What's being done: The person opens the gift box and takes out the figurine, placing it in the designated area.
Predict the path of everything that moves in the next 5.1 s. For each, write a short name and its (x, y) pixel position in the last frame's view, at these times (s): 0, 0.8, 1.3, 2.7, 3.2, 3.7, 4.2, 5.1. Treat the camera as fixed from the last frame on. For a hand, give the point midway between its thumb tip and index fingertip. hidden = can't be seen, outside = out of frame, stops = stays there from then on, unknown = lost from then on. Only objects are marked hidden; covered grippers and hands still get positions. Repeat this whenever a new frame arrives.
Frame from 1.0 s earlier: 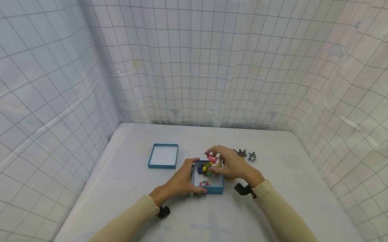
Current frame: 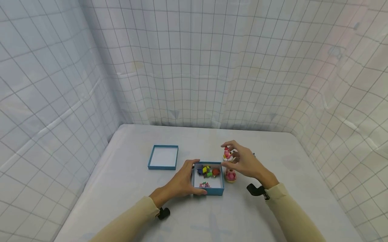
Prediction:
pink bear figurine with white base: (228, 155) (239, 154) (244, 159) (245, 168) stops
right hand: (216, 156) (229, 155) (234, 160) (232, 169) (233, 169) (235, 165) (230, 162) (206, 173)

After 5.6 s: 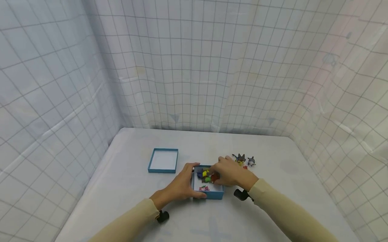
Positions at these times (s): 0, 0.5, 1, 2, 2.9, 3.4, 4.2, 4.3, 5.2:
orange fox figurine in green shirt: (211, 178) (205, 183) (205, 184) (206, 182) (208, 177) (211, 172) (219, 165) (220, 164) (232, 159)
right hand: (206, 179) (202, 185) (202, 184) (201, 182) (204, 175) (206, 171) (212, 166) (214, 165) (225, 159)

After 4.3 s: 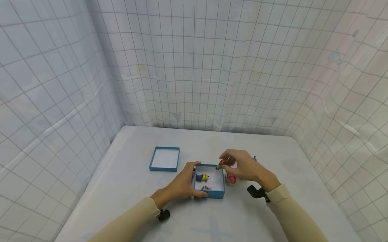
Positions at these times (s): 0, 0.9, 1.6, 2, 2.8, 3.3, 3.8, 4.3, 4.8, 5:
orange fox figurine in green shirt: (222, 163) (233, 158) (240, 158) (242, 159) (250, 159) (254, 161) (256, 166) (257, 170) stops
right hand: (216, 164) (227, 159) (232, 157) (236, 158) (243, 158) (247, 159) (249, 164) (249, 168) (248, 171) (248, 171)

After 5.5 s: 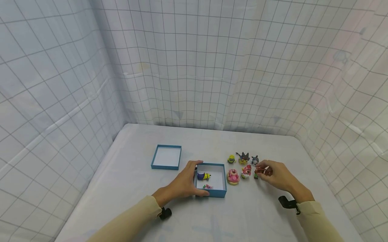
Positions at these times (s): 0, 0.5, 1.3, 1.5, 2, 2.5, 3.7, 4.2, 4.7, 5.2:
right hand: (250, 172) (250, 171) (249, 165) (248, 165) (238, 164) (226, 165) (204, 174) (200, 176) (199, 178) (198, 180)

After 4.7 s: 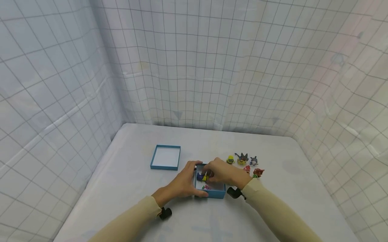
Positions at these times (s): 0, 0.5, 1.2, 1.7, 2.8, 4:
yellow and blue figurine: (202, 178) (202, 179) (203, 178) (208, 173) (215, 172) (223, 174)
right hand: (198, 179) (197, 180) (198, 179) (204, 174) (210, 172) (217, 175)

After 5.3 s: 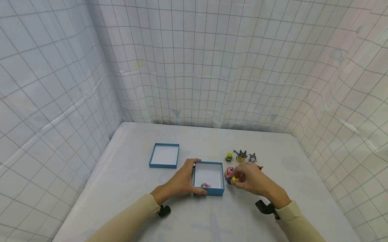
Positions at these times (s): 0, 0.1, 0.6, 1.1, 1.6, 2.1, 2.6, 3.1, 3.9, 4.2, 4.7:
right hand: (226, 182) (227, 183) (226, 186) (226, 187) (226, 186) (225, 182) (218, 176) (209, 176) (199, 182) stops

